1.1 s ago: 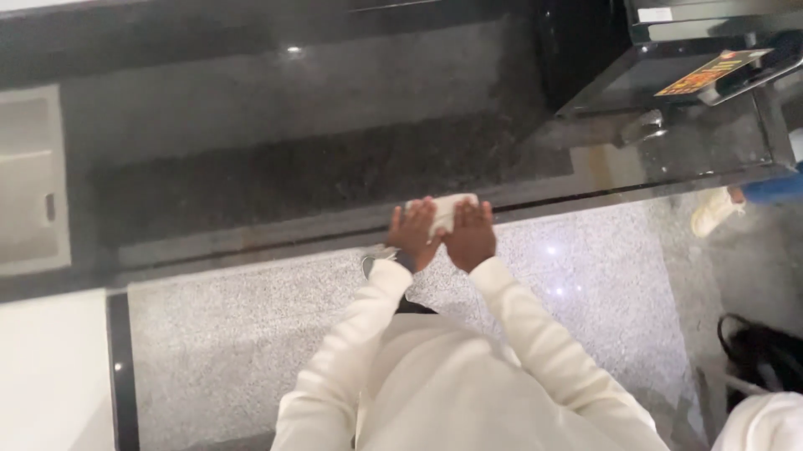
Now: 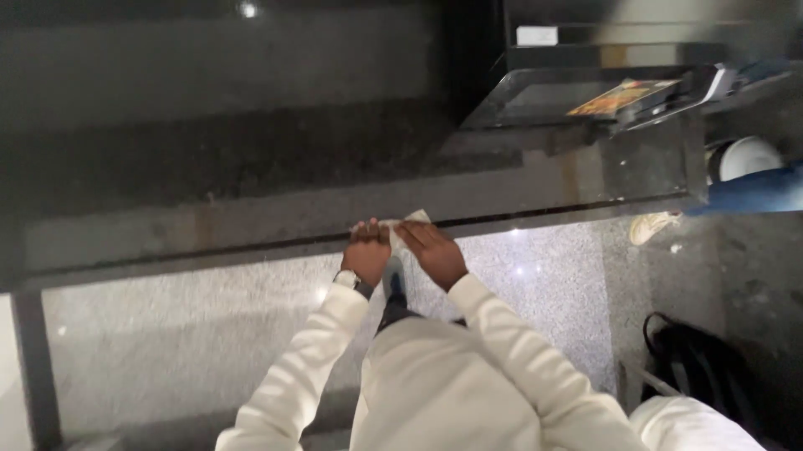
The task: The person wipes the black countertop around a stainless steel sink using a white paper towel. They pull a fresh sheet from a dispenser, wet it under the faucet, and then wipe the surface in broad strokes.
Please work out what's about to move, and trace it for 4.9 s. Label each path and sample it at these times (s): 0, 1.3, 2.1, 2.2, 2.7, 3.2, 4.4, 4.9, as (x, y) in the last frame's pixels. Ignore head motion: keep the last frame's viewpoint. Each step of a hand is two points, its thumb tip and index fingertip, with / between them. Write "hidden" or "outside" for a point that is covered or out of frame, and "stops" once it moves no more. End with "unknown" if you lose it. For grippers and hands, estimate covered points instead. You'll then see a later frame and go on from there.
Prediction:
white paper towel: (400, 229) (618, 269) (512, 217) (510, 214) (442, 178) (410, 178) (662, 224) (609, 248)
left hand: (381, 242)/(380, 224) (588, 275)/(592, 257) (511, 232)/(494, 215) (511, 234)/(493, 213) (441, 203)/(429, 178) (415, 208)/(393, 182) (664, 260)/(648, 224) (611, 271)/(593, 245)
right hand: (413, 243)/(398, 226) (630, 294)/(630, 268) (520, 236)/(517, 210) (518, 235)/(516, 207) (454, 192)/(443, 166) (422, 198)/(410, 172) (659, 247)/(665, 219) (629, 262)/(619, 241)

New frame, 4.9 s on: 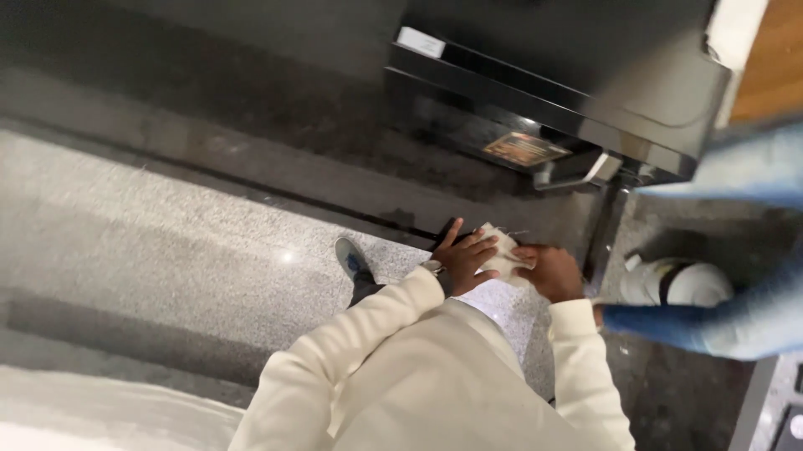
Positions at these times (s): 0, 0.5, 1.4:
white paper towel: (503, 254) (442, 225) (309, 179)
left hand: (495, 275)/(493, 248) (444, 239)/(449, 219) (307, 190)/(312, 171)
right hand: (514, 272)/(515, 252) (448, 248)/(449, 224) (328, 200)/(318, 174)

